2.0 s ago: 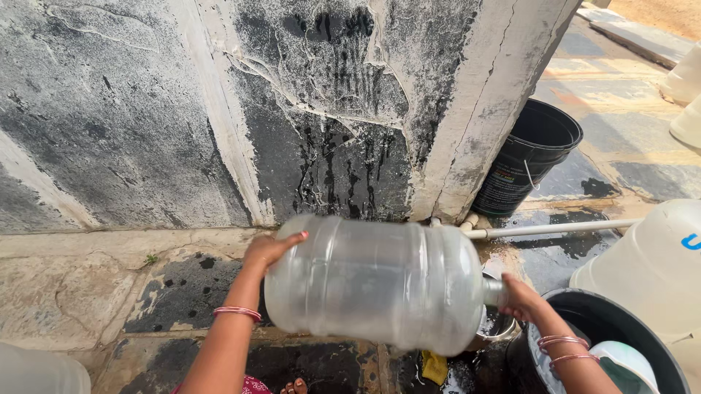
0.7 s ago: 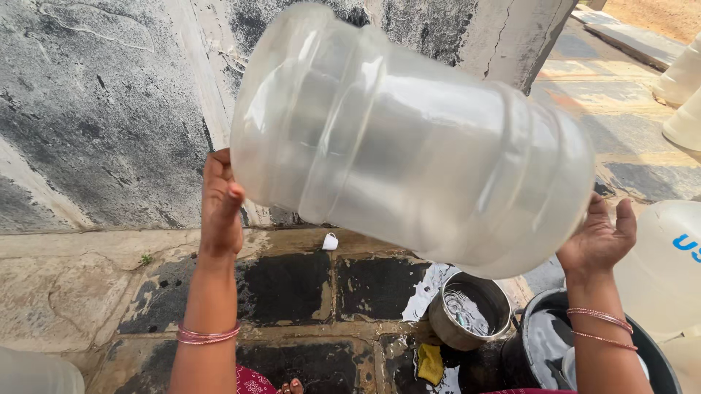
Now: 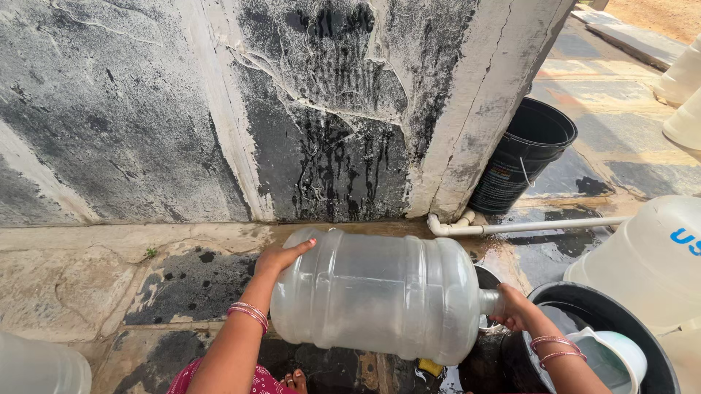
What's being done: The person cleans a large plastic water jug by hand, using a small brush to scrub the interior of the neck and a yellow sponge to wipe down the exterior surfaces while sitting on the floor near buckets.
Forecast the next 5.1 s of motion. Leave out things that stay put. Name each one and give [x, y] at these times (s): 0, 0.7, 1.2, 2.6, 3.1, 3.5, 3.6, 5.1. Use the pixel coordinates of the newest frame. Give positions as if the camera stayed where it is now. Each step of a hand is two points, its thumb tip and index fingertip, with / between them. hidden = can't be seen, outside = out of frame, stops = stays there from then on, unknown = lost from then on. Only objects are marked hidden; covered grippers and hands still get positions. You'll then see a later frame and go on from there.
clear plastic water jug: [376, 294] [409, 190] [366, 257] [439, 150] [475, 123] [501, 154] [495, 146] [421, 152]
left hand: [315, 242]/[289, 253] [306, 235]/[269, 170] [297, 215]/[272, 223] [462, 147]/[460, 20] [502, 109]/outside [544, 176]/[568, 8] [542, 161]/outside [395, 250]/[389, 236]
right hand: [496, 281]/[485, 306] [543, 222]/[528, 210] [495, 259]/[484, 265] [410, 239]/[395, 228] [426, 227]/[412, 216] [417, 244]/[404, 232] [415, 243]/[403, 232] [414, 237]/[404, 228]

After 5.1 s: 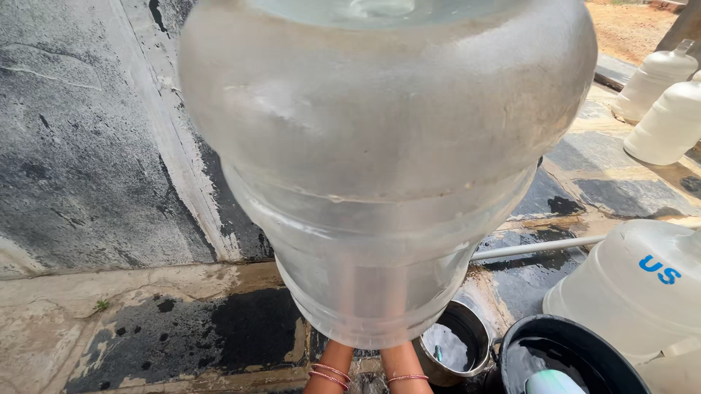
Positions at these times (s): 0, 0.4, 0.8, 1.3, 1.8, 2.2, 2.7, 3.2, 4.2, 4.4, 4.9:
clear plastic water jug: [381, 175] [375, 149] [371, 176] [381, 177] [416, 134] [367, 193] [360, 215] [330, 217] [261, 136] [281, 148] [356, 157]
left hand: [360, 282]/[356, 263] [365, 270]/[358, 258] [366, 267]/[361, 253] [369, 265]/[369, 254] [348, 269]/[364, 263] [345, 291]/[361, 281] [340, 288]/[357, 279] [324, 281]/[341, 272] [293, 273]/[312, 258] [214, 257]/[238, 239] [242, 243]/[281, 224]
right hand: [380, 265]/[369, 256] [372, 277]/[362, 270] [390, 279]/[379, 271] [438, 284]/[440, 279] [395, 249]/[405, 232] [353, 265]/[363, 248] [339, 281]/[348, 264] [333, 281]/[342, 264] [306, 299]/[314, 279] [352, 291]/[355, 267] [407, 284]/[414, 255]

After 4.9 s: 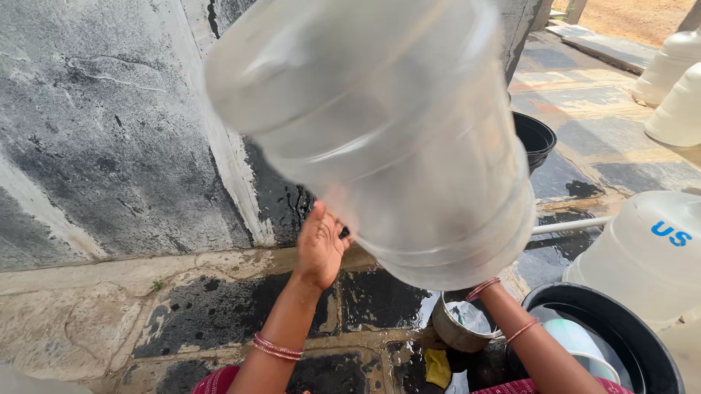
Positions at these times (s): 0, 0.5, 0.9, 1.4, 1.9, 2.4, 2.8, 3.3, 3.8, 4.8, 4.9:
clear plastic water jug: [394, 137] [411, 143] [452, 132] [368, 148] [511, 143] [381, 135] [537, 132] [363, 139] [458, 141] [347, 155] [339, 146]
left hand: [309, 203]/[336, 191] [327, 196]/[351, 188] [337, 195]/[349, 177] [314, 204]/[326, 189] [349, 200]/[366, 181] [319, 194]/[339, 180] [350, 198]/[354, 179] [300, 198]/[335, 186] [318, 194]/[329, 181] [307, 206]/[328, 192] [306, 205]/[326, 189]
right hand: [439, 250]/[444, 225] [432, 262]/[435, 237] [438, 250]/[447, 229] [422, 267]/[424, 244] [435, 265]/[440, 248] [417, 274]/[423, 251] [426, 256]/[429, 249] [409, 278]/[413, 261] [435, 255]/[439, 237] [425, 254]/[431, 233] [423, 255]/[428, 233]

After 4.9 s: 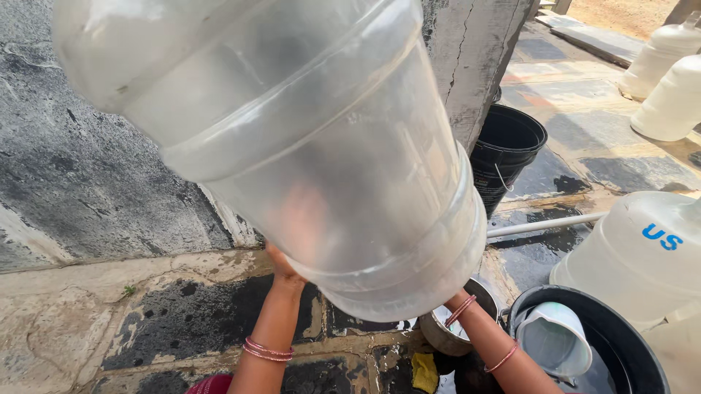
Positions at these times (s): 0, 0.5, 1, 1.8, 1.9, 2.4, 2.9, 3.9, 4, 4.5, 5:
clear plastic water jug: [312, 148] [514, 150] [348, 140] [315, 156] [398, 144] [441, 143] [437, 86] [486, 75] [494, 82] [479, 149] outside
left hand: [273, 217]/[297, 197] [310, 207]/[317, 187] [280, 210]/[314, 197] [271, 221]/[307, 195] [287, 217]/[317, 197] [270, 209]/[291, 191] [298, 217]/[325, 204] [373, 247]/[399, 255] [372, 247]/[399, 253] [355, 219]/[379, 205] [488, 247]/[526, 232]
right hand: [406, 264]/[411, 240] [422, 274]/[431, 250] [426, 250]/[433, 230] [415, 264]/[421, 245] [420, 263]/[426, 245] [405, 263]/[409, 246] [411, 231]/[416, 217] [406, 233]/[412, 223] [406, 239]/[412, 229] [454, 273]/[466, 259] outside

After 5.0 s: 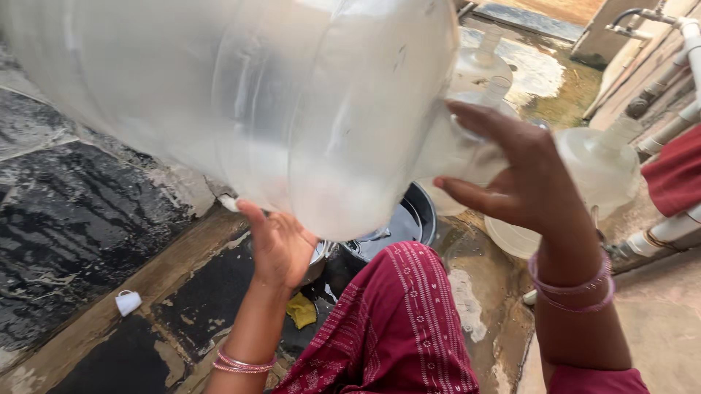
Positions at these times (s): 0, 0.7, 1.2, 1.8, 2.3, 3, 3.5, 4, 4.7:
clear plastic water jug: [263, 109] [541, 192] hidden hidden hidden hidden [467, 206] stops
water jug with blue US lettering: hidden hidden hidden hidden hidden [121, 350] [209, 295] [212, 289] [211, 288]
left hand: [240, 211]/[286, 166] [247, 221]/[260, 211] outside unknown
right hand: [436, 189]/[448, 104] [569, 117]/[586, 109] [392, 154]/[399, 138] [224, 276]/[221, 256] unknown

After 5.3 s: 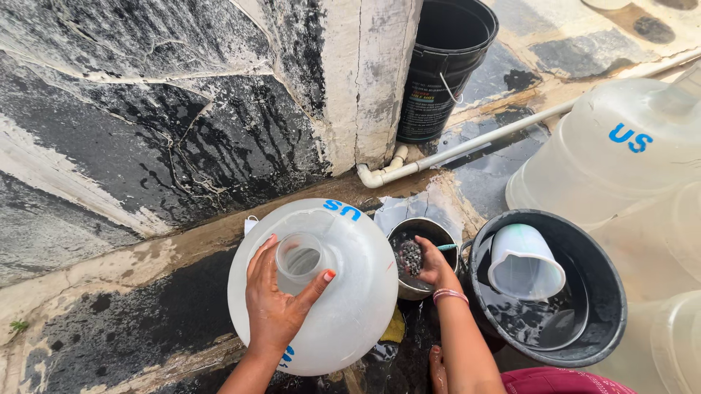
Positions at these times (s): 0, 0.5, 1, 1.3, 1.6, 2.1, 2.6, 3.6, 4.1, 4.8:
water jug with blue US lettering: [314, 287] [312, 290] [313, 297] [316, 299] [302, 316] [298, 322] [299, 327] [317, 290] stops
handful of dark gravel: [411, 257] [423, 253] [433, 255] [420, 231] [348, 215] [324, 234] [300, 240] hidden hidden hidden
left hand: [333, 277]/[290, 245] [330, 275]/[292, 246] [330, 280]/[286, 232] [327, 286]/[292, 235] [328, 287]/[288, 240] [323, 292]/[282, 243] [320, 298]/[281, 250] [301, 327]/[284, 310] [298, 291]/[289, 286] [288, 298]/[272, 257]
right hand: [415, 235]/[405, 244] [431, 238]/[424, 235] [443, 241]/[436, 234] [436, 216]/[428, 209] [361, 191]/[347, 187] [338, 208]/[320, 206] [322, 198]/[290, 220] [408, 252]/[410, 255] [373, 266]/[375, 252] [384, 257]/[378, 265]

